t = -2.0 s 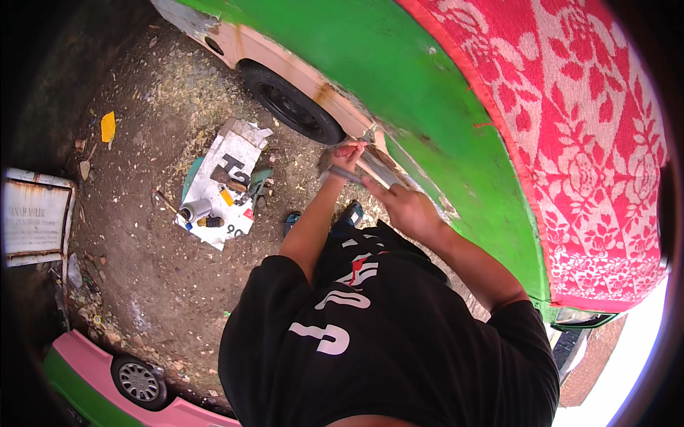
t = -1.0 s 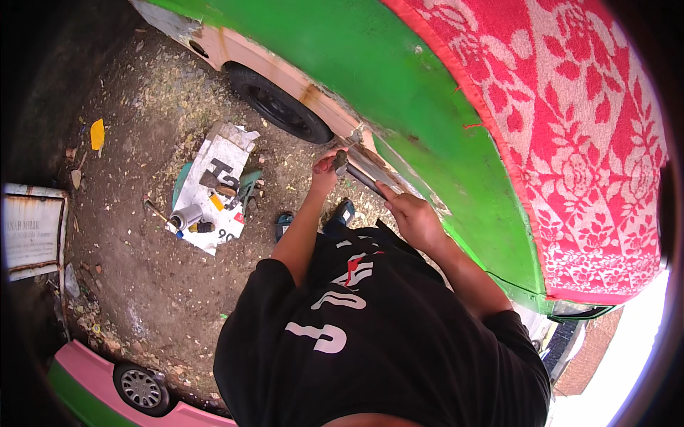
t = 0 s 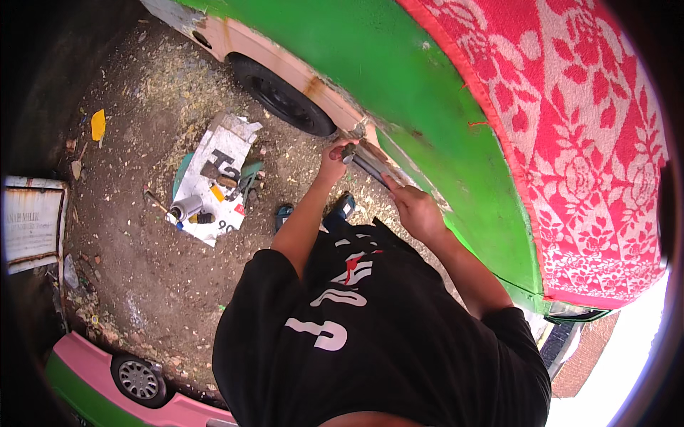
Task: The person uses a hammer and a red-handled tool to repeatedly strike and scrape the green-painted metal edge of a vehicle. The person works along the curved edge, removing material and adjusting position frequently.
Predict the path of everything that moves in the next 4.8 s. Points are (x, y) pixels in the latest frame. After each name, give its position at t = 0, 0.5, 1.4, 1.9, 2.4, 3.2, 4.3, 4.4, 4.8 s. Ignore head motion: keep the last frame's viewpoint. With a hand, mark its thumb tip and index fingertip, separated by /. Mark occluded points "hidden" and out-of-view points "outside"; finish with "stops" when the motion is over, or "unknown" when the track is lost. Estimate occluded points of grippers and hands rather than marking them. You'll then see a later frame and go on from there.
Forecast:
metal hammer: (368, 169) (366, 181) (366, 179) (374, 183) (372, 183) (357, 169) (333, 167) (352, 167) (378, 177)
red-handled screwdriver: (338, 153) (334, 156) (350, 155) (337, 165) (336, 161) (347, 155) (337, 150) (343, 150) (340, 169)
left hand: (354, 149)/(353, 150) (345, 161)/(347, 151) (358, 155)/(361, 152) (349, 165)/(352, 158) (346, 166)/(349, 156) (356, 158)/(354, 157) (352, 147)/(351, 147) (357, 148)/(356, 147) (359, 166)/(357, 164)
right hand: (394, 197)/(385, 175) (391, 208)/(383, 185) (396, 209)/(384, 188) (399, 210)/(389, 188) (394, 212)/(387, 189) (388, 202)/(376, 178) (371, 194)/(354, 172) (386, 193)/(369, 173) (400, 205)/(396, 179)

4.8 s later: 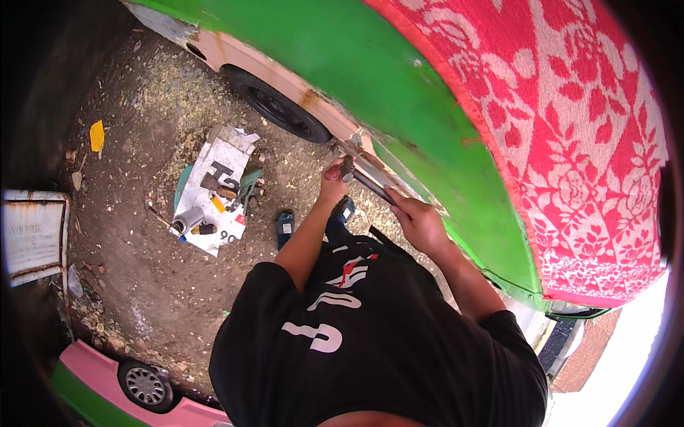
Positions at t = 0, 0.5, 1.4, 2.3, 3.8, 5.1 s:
metal hammer: (370, 184) (396, 211) (405, 252) (428, 272) (415, 296) (366, 269)
red-handled screwdriver: (333, 172) (319, 172) (297, 188) (309, 196) (393, 225) (376, 217)
left hand: (352, 168)/(350, 167) (337, 170)/(335, 171) (317, 189)/(316, 190) (330, 199)/(327, 200) (389, 225)/(393, 221) (374, 215)/(377, 209)
right hand: (392, 211)/(388, 186) (404, 238)/(411, 227) (398, 271)/(401, 280) (411, 292)/(411, 280) (403, 308)/(401, 306) (357, 274)/(357, 269)

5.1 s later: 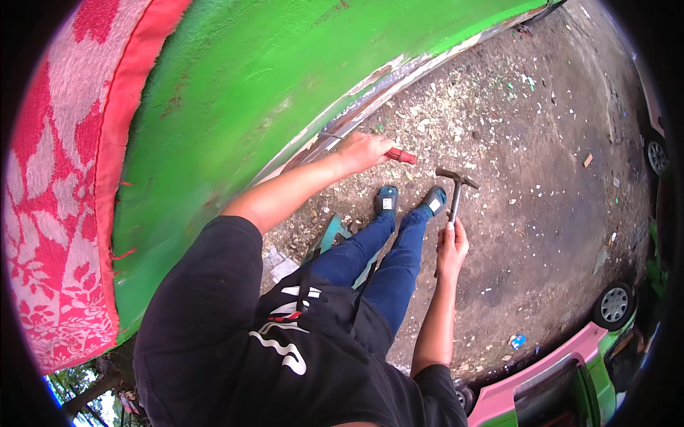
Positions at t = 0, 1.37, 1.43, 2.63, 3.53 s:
metal hammer: (455, 203) (425, 187) (423, 186) (449, 197) (436, 187)
right hand: (448, 223)/(448, 214) (428, 207)/(433, 195) (423, 208)/(429, 195) (438, 216)/(445, 204) (428, 204)/(433, 192)

